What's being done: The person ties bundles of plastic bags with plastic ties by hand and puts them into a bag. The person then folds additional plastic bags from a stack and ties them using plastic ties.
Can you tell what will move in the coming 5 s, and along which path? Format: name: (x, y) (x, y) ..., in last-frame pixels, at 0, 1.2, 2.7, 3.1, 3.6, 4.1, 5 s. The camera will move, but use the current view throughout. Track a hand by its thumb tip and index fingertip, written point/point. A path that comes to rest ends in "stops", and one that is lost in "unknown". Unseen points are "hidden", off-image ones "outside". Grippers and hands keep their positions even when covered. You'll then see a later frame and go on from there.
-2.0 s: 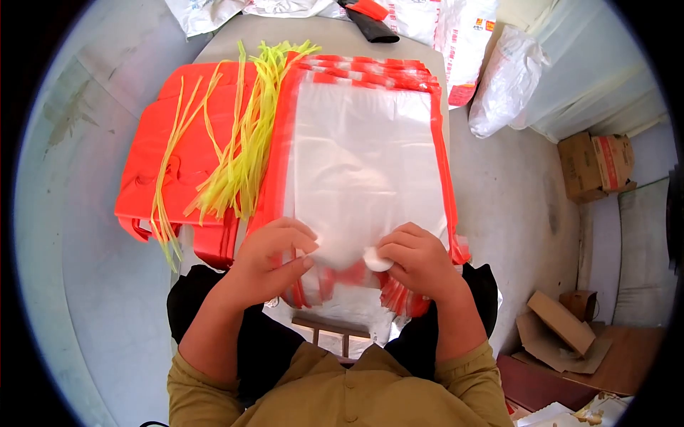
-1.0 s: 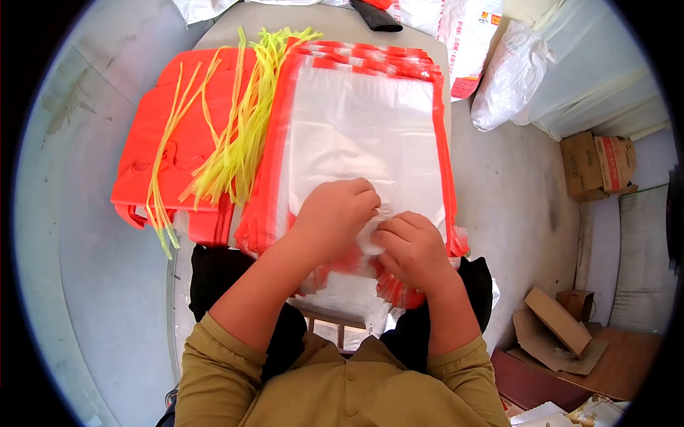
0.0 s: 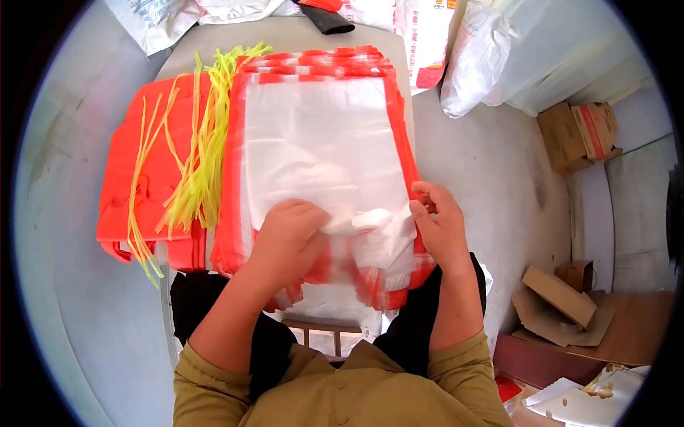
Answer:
left hand: (316, 236)/(322, 224) (316, 230)/(324, 221) (318, 236)/(324, 229) (316, 234)/(322, 227) (312, 232)/(323, 220) (326, 258)/(328, 246) (321, 260)/(329, 250)
right hand: (413, 203)/(415, 189) (415, 224)/(410, 197) (439, 244)/(417, 240) (446, 213)/(426, 213) (427, 208)/(409, 188) (413, 220)/(384, 227) (347, 212)/(341, 198)

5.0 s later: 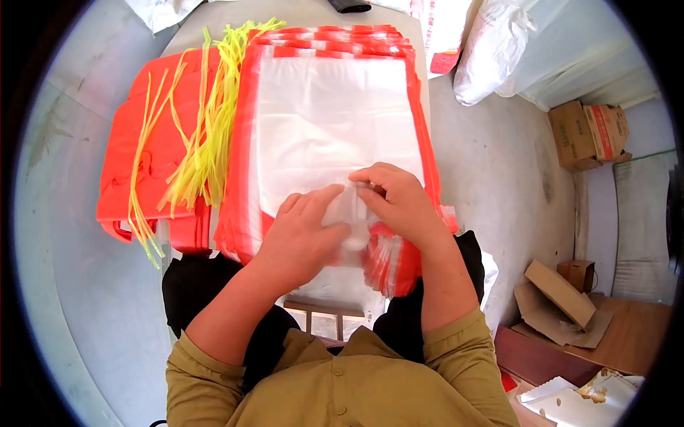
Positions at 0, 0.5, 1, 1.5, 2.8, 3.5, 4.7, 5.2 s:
bundle of translucent white plastic bags: (338, 139) (340, 138) (341, 137) (340, 135) (338, 148) (337, 155) (338, 154) (344, 165)
left hand: (333, 242)/(341, 231) (336, 238)/(344, 230) (339, 212)/(333, 209) (336, 204)/(332, 195) (303, 226)/(313, 203) (285, 199)/(276, 170) (283, 213)/(303, 175) (276, 166)/(272, 169)
right hand: (362, 192)/(356, 177) (354, 199)/(348, 178) (367, 187)/(358, 169) (369, 225)/(359, 210) (391, 212)/(378, 203) (371, 159)/(371, 161) (393, 192)/(371, 165) (421, 160)/(420, 150)

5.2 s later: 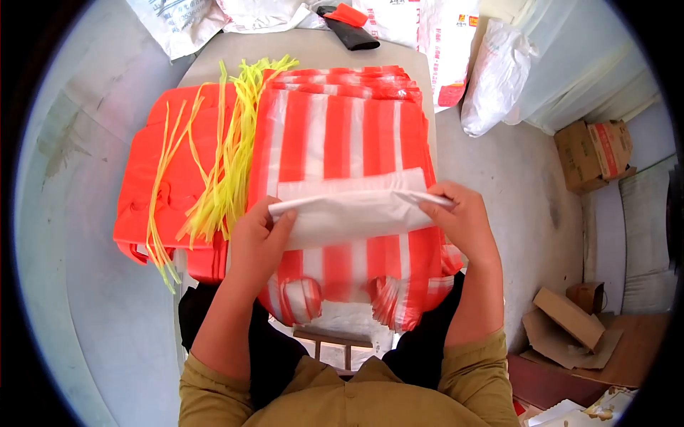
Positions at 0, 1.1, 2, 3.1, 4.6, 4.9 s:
bundle of translucent white plastic bags: (355, 211) (348, 205) (351, 200) (361, 202) (342, 219) (344, 221)
left hand: (292, 211)/(288, 213) (281, 194)/(271, 173) (337, 232)/(325, 187) (354, 264)/(347, 230) (348, 243)/(329, 211) (350, 244)/(331, 211)
right hand: (426, 205)/(425, 195) (419, 174)/(422, 163) (364, 230)/(366, 184) (391, 178)/(378, 166) (347, 220)/(366, 178) (348, 219)/(367, 177)

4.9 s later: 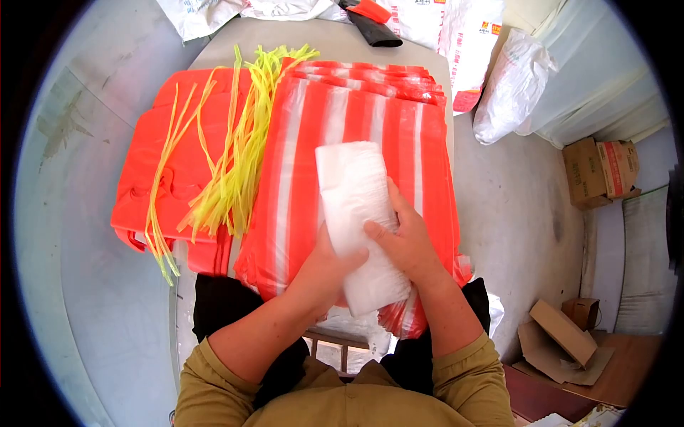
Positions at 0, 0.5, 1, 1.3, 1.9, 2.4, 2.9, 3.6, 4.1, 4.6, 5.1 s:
bundle of translucent white plastic bags: (360, 224) (376, 225) (395, 211) (394, 208) (434, 196) (328, 221) (350, 223) (351, 219) (409, 234) stops
yellow plastic tie: hidden hidden hidden hidden (315, 197) (268, 177) (307, 185) (391, 225) (389, 199) (403, 198) (405, 194)
left hand: (365, 249)/(346, 212) (368, 253)/(356, 215) (257, 195)/(249, 176) (237, 198)/(225, 183) (341, 328)/(378, 283) (313, 242)/(291, 181) (336, 240)/(322, 182) (319, 213)/(319, 184) (290, 197)/(289, 191) (317, 229)/(326, 220) (335, 245)/(344, 234)
right hand: (366, 223)/(386, 180) (381, 227)/(392, 175) (397, 216)/(397, 187) (398, 211)/(398, 182) (442, 191)/(440, 167) (356, 248)/(357, 195) (414, 226)/(408, 199) (428, 254)/(423, 262) (401, 229)/(380, 217) (416, 221)/(404, 216) (417, 213)/(402, 208)

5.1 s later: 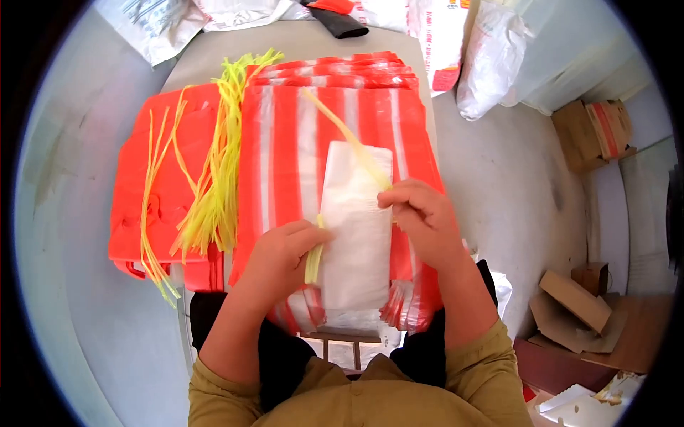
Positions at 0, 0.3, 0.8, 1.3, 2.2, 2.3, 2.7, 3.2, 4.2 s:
bundle of translucent white plastic bags: (356, 222) (356, 222) (356, 222) (356, 222) (356, 222) (356, 222) (356, 222) (356, 222) (396, 228)
yellow plastic tie: (383, 187) (427, 176) (445, 191) (377, 224) (380, 230) (383, 231) (373, 228) (376, 225) (379, 238)
left hand: (319, 249)/(326, 236) (354, 253)/(369, 235) (355, 247)/(365, 228) (363, 244)/(371, 230) (375, 234)/(374, 228) (374, 233)/(373, 228) (357, 226)/(361, 219) (350, 233)/(346, 233) (360, 249)/(357, 245)
right hand: (398, 205)/(380, 201) (437, 188)/(423, 183) (451, 203)/(441, 196) (382, 237)/(375, 227) (399, 228)/(393, 221) (398, 230)/(394, 225) (387, 231)/(387, 216) (399, 222)/(404, 215) (392, 225)/(404, 231)

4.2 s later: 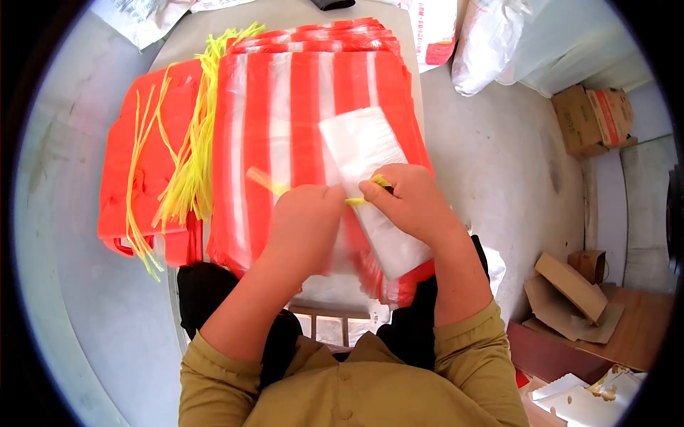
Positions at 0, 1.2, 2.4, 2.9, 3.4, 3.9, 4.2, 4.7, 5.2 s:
bundle of translucent white plastic bags: (374, 192) (370, 189) (365, 191) (370, 191) (370, 192) (374, 192) (375, 195) (337, 199) (340, 184)
yellow plastic tie: (353, 201) (368, 207) (350, 188) (354, 195) (348, 195) (356, 194) (359, 195) (333, 186) (336, 173)
left hand: (333, 212)/(330, 208) (341, 208)/(347, 193) (346, 202)/(343, 198) (342, 196)/(340, 197) (332, 193)/(329, 192) (319, 195)/(317, 176) (344, 226)/(345, 203) (318, 195)/(326, 180) (317, 188)/(322, 171)
right hand: (365, 185)/(380, 193) (358, 200)/(360, 197) (360, 193)/(351, 182) (364, 205)/(352, 197) (364, 208)/(359, 203) (397, 180)/(396, 146) (398, 182)/(397, 140) (354, 191)/(355, 149) (351, 200)/(352, 153)

